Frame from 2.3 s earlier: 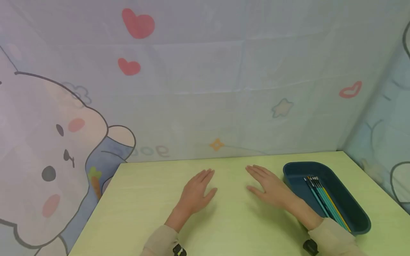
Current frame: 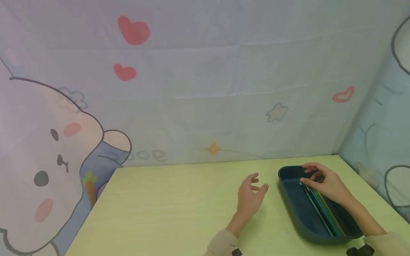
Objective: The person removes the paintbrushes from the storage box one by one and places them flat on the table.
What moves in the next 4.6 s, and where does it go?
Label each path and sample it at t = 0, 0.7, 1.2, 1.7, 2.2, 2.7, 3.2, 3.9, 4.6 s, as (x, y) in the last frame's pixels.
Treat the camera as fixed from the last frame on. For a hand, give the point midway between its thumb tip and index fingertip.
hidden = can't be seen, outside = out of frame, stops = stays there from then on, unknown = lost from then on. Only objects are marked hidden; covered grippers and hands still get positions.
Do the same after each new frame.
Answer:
dark blue storage box: (318, 203) (318, 203) (318, 203) (318, 203) (321, 204) (321, 204) (320, 204) (317, 206) (304, 204)
left hand: (258, 176) (268, 179) (271, 179) (276, 181) (279, 183) (279, 183) (279, 183) (276, 183) (265, 184)
right hand: (294, 170) (311, 173) (320, 175) (325, 178) (324, 179) (324, 181) (324, 181) (321, 181) (309, 180)

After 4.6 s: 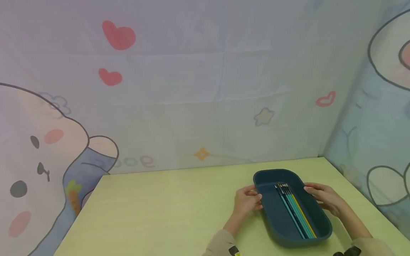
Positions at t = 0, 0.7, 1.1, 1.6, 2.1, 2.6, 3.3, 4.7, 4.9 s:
dark blue storage box: (292, 206) (282, 207) (275, 207) (271, 207) stops
left hand: (254, 187) (245, 188) (239, 188) (235, 188) (235, 188) (235, 187) (237, 181) (254, 179) (256, 178)
right hand: (297, 182) (287, 182) (282, 183) (278, 182) stops

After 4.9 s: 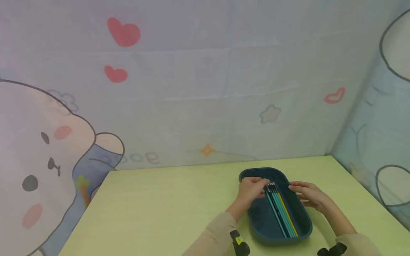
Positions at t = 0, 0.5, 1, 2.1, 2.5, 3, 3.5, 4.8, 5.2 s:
left hand: (260, 176) (265, 179) (266, 181) (262, 188) (264, 191) (264, 193) (263, 192) (266, 186) (265, 183)

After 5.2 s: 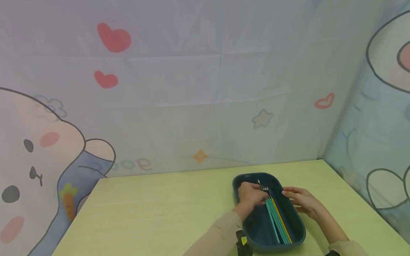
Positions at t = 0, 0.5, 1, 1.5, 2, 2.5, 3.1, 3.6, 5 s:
teal paintbrush: (269, 211) (266, 210) (263, 209) (259, 210) (252, 210) (245, 212) (239, 214) (238, 216) (236, 221)
left hand: (259, 188) (255, 185) (253, 184) (249, 184) (243, 184) (237, 186) (232, 190) (231, 192) (229, 198)

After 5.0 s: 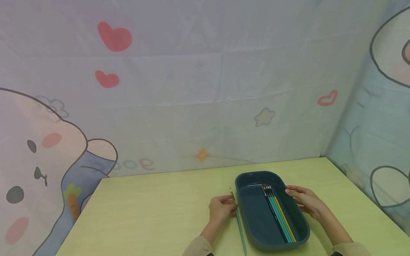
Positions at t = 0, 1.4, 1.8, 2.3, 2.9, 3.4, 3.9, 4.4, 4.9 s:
left hand: (232, 196) (231, 199) (231, 199) (231, 198) (232, 201) (230, 199) (229, 198) (230, 189) (235, 181)

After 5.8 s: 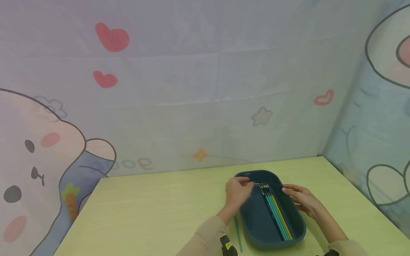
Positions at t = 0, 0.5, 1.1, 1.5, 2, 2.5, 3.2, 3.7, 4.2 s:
left hand: (246, 177) (251, 179) (259, 184) (262, 190) (261, 192) (259, 191) (260, 194) stops

